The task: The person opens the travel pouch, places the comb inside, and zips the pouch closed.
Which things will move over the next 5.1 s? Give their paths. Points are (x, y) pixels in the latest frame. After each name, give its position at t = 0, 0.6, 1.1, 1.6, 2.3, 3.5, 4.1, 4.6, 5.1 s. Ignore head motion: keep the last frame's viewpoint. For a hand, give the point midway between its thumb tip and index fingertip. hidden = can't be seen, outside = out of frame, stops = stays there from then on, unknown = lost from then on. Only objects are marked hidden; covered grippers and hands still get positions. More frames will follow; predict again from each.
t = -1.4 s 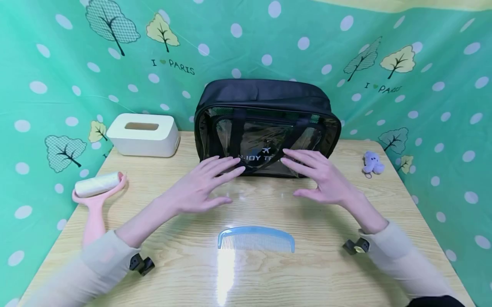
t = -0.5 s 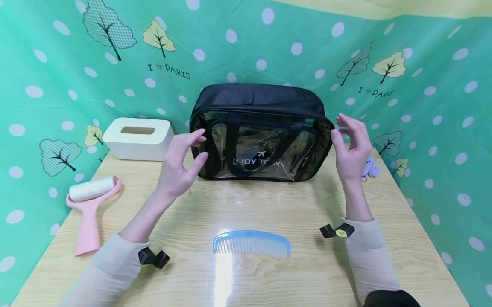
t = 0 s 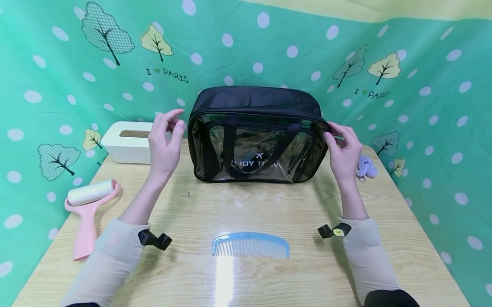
left hand: (178, 115) (184, 120) (189, 132) (183, 132) (178, 117) (202, 96) (225, 92) (246, 91) (268, 91)

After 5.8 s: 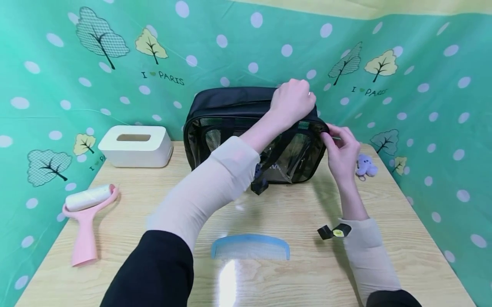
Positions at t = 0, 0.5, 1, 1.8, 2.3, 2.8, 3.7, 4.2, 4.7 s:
left hand: (304, 95) (318, 100) (326, 107) (299, 147) (274, 186) (254, 223) (243, 246) stops

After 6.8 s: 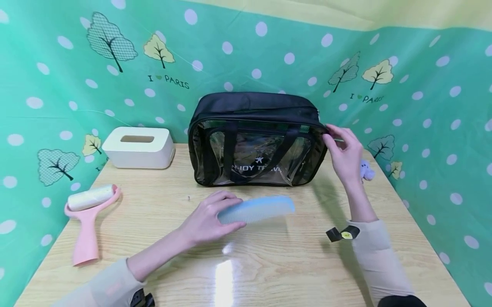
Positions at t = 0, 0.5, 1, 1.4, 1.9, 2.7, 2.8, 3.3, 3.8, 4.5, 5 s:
light blue comb: (251, 210) (250, 200) (248, 188) (246, 178) (241, 164) (238, 120) (240, 116) (246, 104) (249, 107) (253, 114) (259, 157)
left hand: (240, 215) (239, 206) (236, 195) (234, 185) (229, 170) (224, 124) (227, 118) (236, 104) (239, 103) (245, 108) (245, 106)
right hand: (325, 128) (317, 94) (289, 94) (281, 106) (279, 112) (279, 114) (281, 116) (285, 117) (279, 112) stops

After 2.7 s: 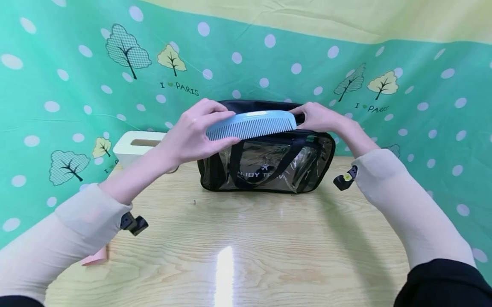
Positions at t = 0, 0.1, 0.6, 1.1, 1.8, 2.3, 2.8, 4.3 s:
light blue comb: (246, 125) (248, 121) (254, 111) (256, 114) (260, 120) (265, 162) (265, 162) hidden
left hand: (233, 129) (235, 124) (244, 110) (246, 110) (253, 115) (253, 112) (257, 110) (312, 103)
right hand: (285, 121) (287, 123) (291, 124) (285, 119) (285, 121) (285, 120) (295, 106) (324, 133)

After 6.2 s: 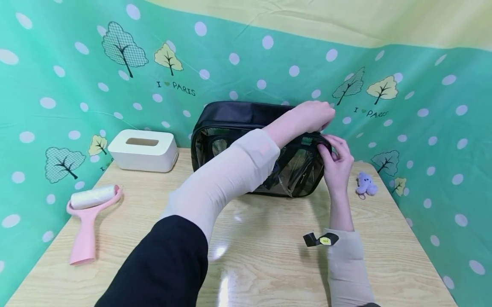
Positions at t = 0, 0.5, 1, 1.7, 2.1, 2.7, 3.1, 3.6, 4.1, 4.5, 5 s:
left hand: (321, 125) (324, 125) (326, 116) (315, 115) (310, 112) (297, 108) (290, 105) (281, 103) (275, 102) (262, 102) (250, 102)

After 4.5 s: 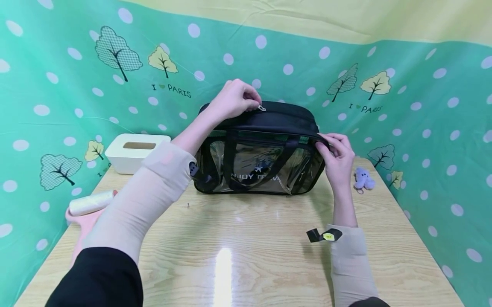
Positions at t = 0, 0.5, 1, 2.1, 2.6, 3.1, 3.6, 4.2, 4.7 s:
left hand: (257, 102) (245, 102) (232, 103) (208, 106) (198, 112) (189, 116) (182, 123) (179, 130) (179, 139)

